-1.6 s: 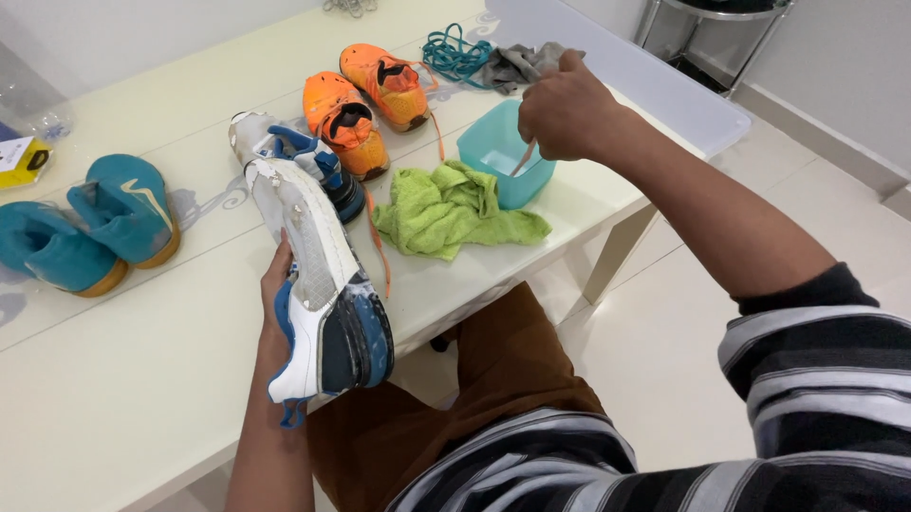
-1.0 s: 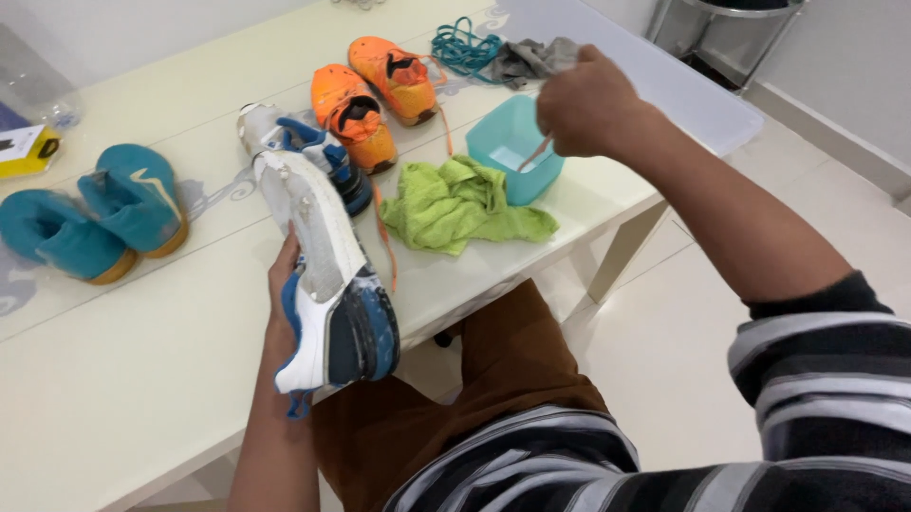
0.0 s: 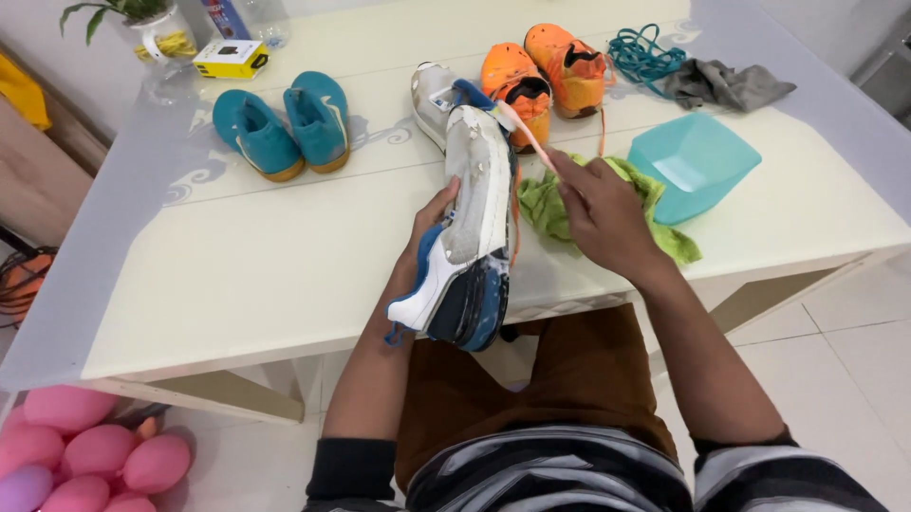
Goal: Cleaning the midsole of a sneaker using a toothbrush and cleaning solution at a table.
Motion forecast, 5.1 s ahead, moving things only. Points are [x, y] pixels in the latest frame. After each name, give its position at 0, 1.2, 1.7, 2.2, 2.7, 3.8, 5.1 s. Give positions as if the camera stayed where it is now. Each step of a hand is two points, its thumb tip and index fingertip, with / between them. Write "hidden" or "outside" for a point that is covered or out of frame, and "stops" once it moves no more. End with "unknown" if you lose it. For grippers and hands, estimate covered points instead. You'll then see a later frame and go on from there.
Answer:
pink toothbrush: [534, 142] [532, 195] [520, 239] [519, 221] [520, 227] [532, 273] [525, 223]
left hand: [461, 176]/[496, 180] [460, 187]/[485, 193] [452, 172]/[477, 178] [444, 171]/[466, 176] [454, 166]/[466, 168] [430, 171]/[443, 168] [437, 172]/[453, 172]
right hand: [565, 185]/[550, 153] [556, 233]/[548, 214] [542, 256]/[534, 236] [544, 246]/[534, 228] [546, 251]/[538, 235] [562, 280]/[546, 265] [548, 240]/[540, 226]

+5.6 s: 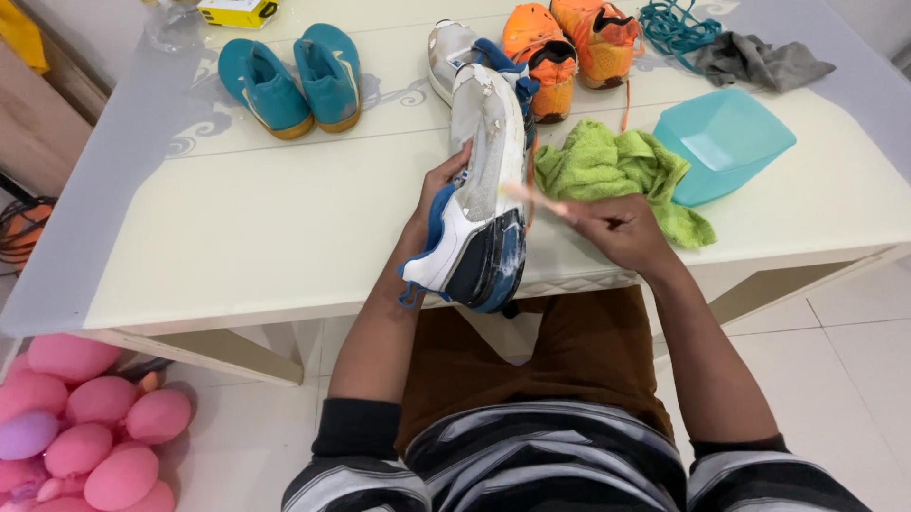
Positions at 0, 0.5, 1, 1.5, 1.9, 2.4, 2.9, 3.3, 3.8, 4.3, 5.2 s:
pink toothbrush: [544, 202] [543, 154] [550, 168] [548, 167] [547, 139] [541, 218] [549, 139] [541, 224] [544, 197] [549, 210] [544, 171]
left hand: [481, 129]/[506, 132] [484, 139]/[513, 143] [461, 143]/[475, 144] [485, 143]/[497, 143] [470, 143]/[481, 137] [484, 167]/[482, 135] [488, 165]/[489, 138] [493, 150]/[501, 141] [480, 165]/[483, 142] [465, 144]/[475, 145] [473, 154]/[480, 139]
right hand: [570, 223]/[565, 213] [563, 184]/[558, 160] [572, 203]/[561, 176] [563, 216]/[554, 183] [561, 188]/[552, 154] [559, 271]/[553, 237] [557, 196]/[554, 160] [563, 278]/[553, 243] [564, 240]/[554, 210] [569, 258]/[561, 226] [557, 220]/[552, 184]

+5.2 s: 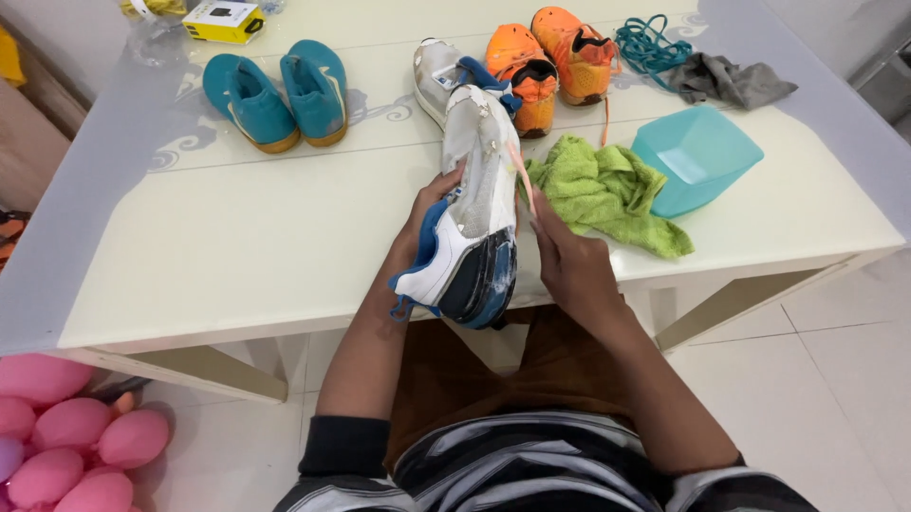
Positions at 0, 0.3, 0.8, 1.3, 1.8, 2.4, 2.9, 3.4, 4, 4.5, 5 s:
pink toothbrush: [527, 185] [528, 227] [531, 207] [539, 170] [535, 193] [531, 199] [534, 260] [536, 139] [514, 277] [559, 111] [546, 168]
left hand: [458, 168]/[465, 153] [459, 166]/[467, 158] [461, 171]/[468, 151] [458, 175]/[466, 158] [464, 182]/[467, 157] [480, 164]/[492, 155] [467, 159]/[484, 161] [481, 162]/[500, 165] [490, 208]/[481, 163] [474, 178]/[495, 177] [457, 157]/[473, 153]
right hand: [540, 232]/[535, 197] [541, 280]/[534, 245] [552, 259]/[541, 224] [556, 215]/[548, 186] [559, 223]/[548, 204] [552, 224]/[540, 202] [575, 281]/[548, 258] [566, 165]/[545, 145] [568, 296]/[539, 279] [584, 137]/[564, 124] [575, 192]/[559, 178]

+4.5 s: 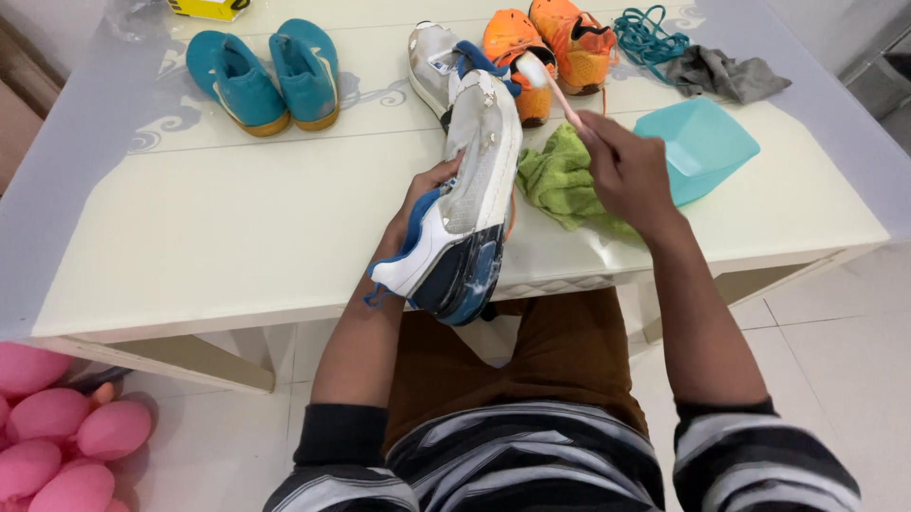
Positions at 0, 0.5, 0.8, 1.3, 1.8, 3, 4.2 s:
white and blue sneaker: [463, 201] [463, 198] [465, 196] [467, 197] [470, 202] [478, 210] [466, 203]
pink toothbrush: [561, 100] [546, 158] [530, 235] [546, 224] [539, 122] [757, 156] [721, 164]
left hand: [472, 168]/[493, 166] [454, 145]/[469, 142] [471, 152]/[488, 153] [476, 152]/[497, 156] [455, 155]/[469, 153] [532, 149]/[565, 159] [561, 168]/[580, 178]
right hand: [586, 127]/[565, 114] [574, 184]/[558, 168] [561, 260]/[549, 247] [581, 260]/[567, 244] [567, 152]/[557, 136] [786, 182]/[784, 176] [752, 155]/[761, 166]

